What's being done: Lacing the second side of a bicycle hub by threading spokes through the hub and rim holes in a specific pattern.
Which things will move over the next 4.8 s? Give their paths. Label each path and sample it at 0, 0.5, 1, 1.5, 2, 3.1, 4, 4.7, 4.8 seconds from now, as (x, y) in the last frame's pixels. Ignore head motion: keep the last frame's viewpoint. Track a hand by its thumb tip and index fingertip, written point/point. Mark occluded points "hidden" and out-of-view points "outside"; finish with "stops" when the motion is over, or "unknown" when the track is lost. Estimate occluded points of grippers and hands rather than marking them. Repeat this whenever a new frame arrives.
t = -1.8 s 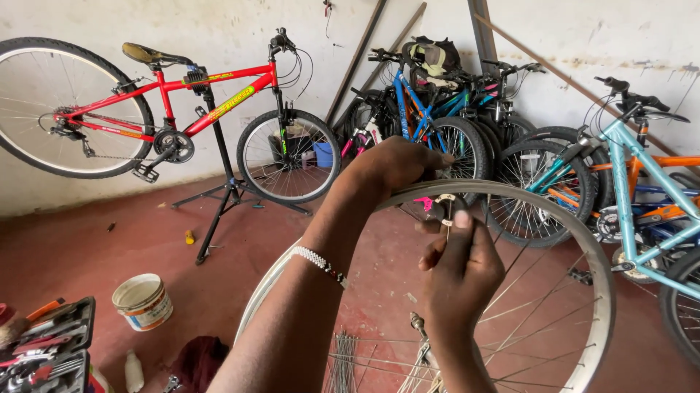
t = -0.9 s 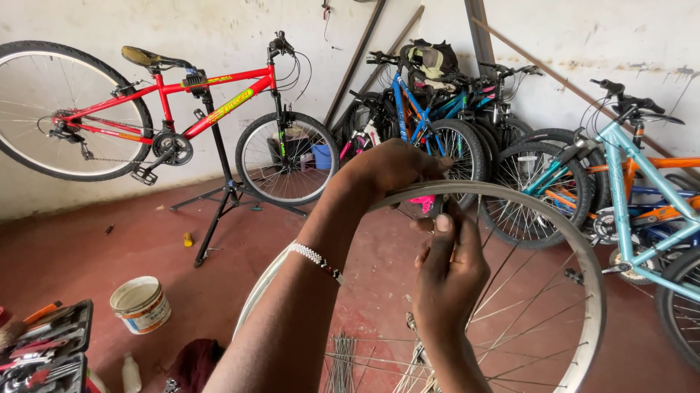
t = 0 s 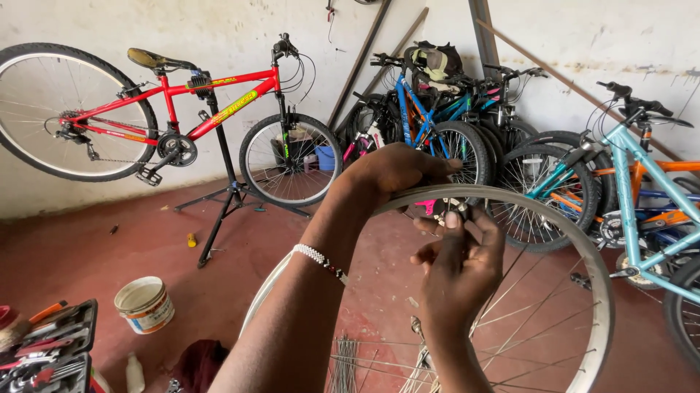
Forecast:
silver spoked bicycle wheel without tire: (428, 336) (426, 338) (428, 339) (426, 339) (426, 341) (430, 347) stops
left hand: (462, 165)/(451, 189) (456, 169)/(438, 193) (470, 171)/(450, 205) (453, 166)/(436, 189) (457, 168)/(436, 192) (459, 204)/(473, 206) (457, 199)/(470, 208) (459, 205)/(462, 201) (467, 195)/(459, 196)
right hand: (453, 218)/(458, 214) (453, 219)/(446, 212) (462, 214)/(438, 231) (455, 227)/(433, 241) (459, 215)/(431, 241) (458, 234)/(421, 234) (457, 245)/(425, 246) (443, 243)/(456, 218) (442, 237)/(471, 212)

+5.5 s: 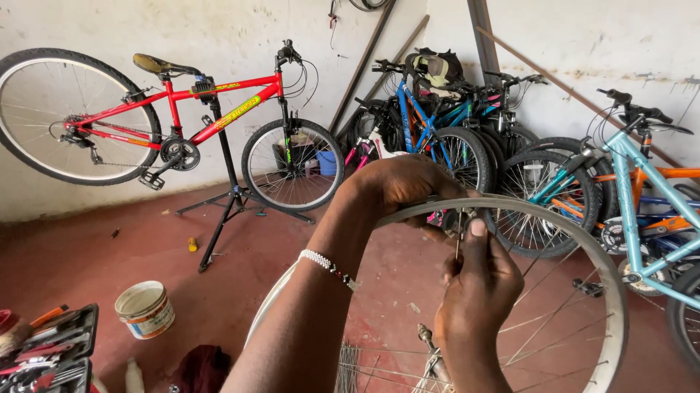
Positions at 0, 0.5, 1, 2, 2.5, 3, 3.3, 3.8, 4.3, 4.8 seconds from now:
small round spoke wrench: (463, 223) (463, 223) (467, 224) (452, 224) (470, 221) (454, 225) (449, 222) (450, 227) (449, 234) (422, 251)
left hand: (467, 207)/(477, 210) (478, 197)/(483, 201) (429, 227)/(470, 219) (464, 200)/(474, 200) (442, 216)/(471, 213) (461, 196)/(476, 203) (457, 198)/(466, 200) (456, 202)/(471, 204) (471, 197)/(459, 209) (413, 208)/(455, 222)
right hand: (476, 223)/(457, 211) (479, 237)/(455, 231) (475, 239)/(459, 231) (458, 239)/(439, 240) (473, 229)/(422, 273) (462, 242)/(435, 259) (460, 221)/(446, 256) (440, 238)/(441, 239) (458, 242)/(441, 256) (423, 267)/(422, 254)

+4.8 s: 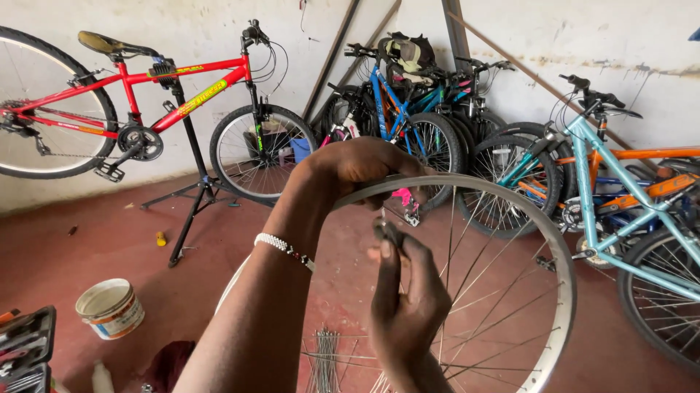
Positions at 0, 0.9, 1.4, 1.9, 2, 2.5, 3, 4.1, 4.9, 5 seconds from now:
silver spoked bicycle wheel without tire: (399, 330) (405, 319) (401, 322) (399, 323) (399, 322) (397, 319) (410, 328) (416, 336) (415, 326) (409, 323)
small round spoke wrench: (387, 233) (480, 142) hidden hidden hidden hidden hidden hidden hidden hidden
left hand: (380, 190)/(422, 203) (445, 162)/(412, 185) (418, 131)/(397, 166) (424, 127)/(406, 163) (414, 130)/(404, 163) (401, 146)/(395, 165) (406, 213)/(423, 266) (456, 203)/(454, 201) (457, 185)/(428, 192) (455, 184)/(427, 188)
right hand: (389, 249)/(388, 235) (452, 117)/(471, 124) (408, 172)/(440, 166) (404, 171)/(419, 173) (399, 153)/(414, 155) (426, 122)/(425, 138) (427, 163)/(441, 179) (439, 167)/(444, 180) (544, 143)/(527, 165) (538, 175)/(522, 196)

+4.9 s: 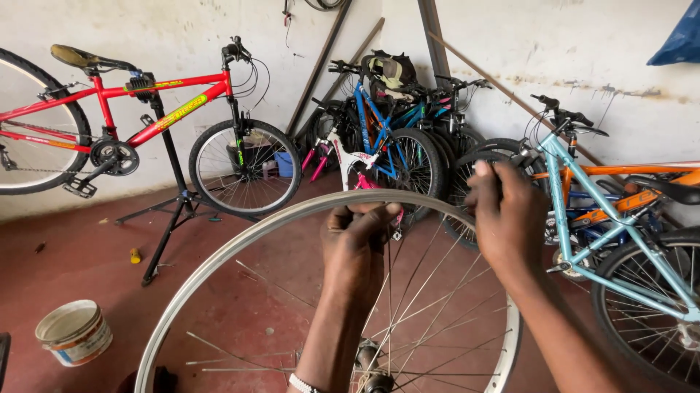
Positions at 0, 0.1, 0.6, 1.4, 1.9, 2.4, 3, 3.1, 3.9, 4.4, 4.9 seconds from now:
silver spoked bicycle wheel without tire: (359, 347) (357, 344) (409, 315) (379, 355) stops
left hand: (402, 205)/(375, 212) (399, 204)/(374, 208) (323, 226)/(358, 214) (339, 213)/(345, 222) (349, 209)/(344, 221) (349, 213)/(353, 216) (344, 211)/(346, 212) (346, 211)/(337, 215) (346, 213)/(341, 221) (347, 209)/(344, 219) (352, 231)/(362, 230)
right hand: (484, 165)/(472, 185) (483, 195)/(471, 214) (429, 122)/(445, 153) (430, 172)/(432, 187) (454, 174)/(432, 196) (458, 174)/(438, 195) (456, 175)/(439, 197) (454, 175)/(438, 195) (453, 176)/(439, 195) (452, 179)/(440, 197) (448, 179)/(436, 196)

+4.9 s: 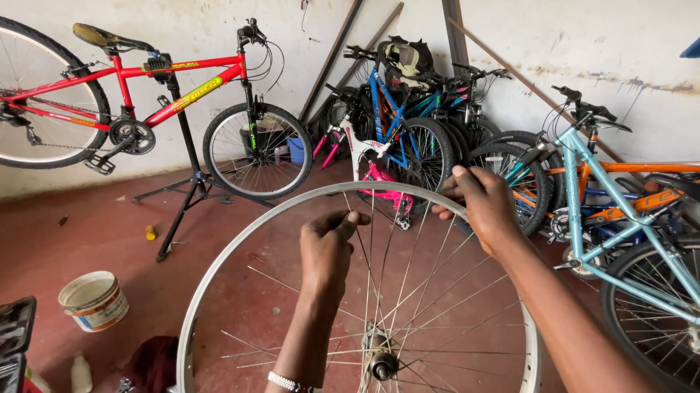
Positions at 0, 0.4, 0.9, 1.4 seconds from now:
left hand: (356, 216)/(366, 217) (373, 211)/(378, 208) (359, 195)/(350, 202) (371, 197)/(373, 198)
right hand: (455, 169)/(443, 186) (467, 186)/(461, 197) (458, 186)/(453, 196) (401, 158)/(392, 154)

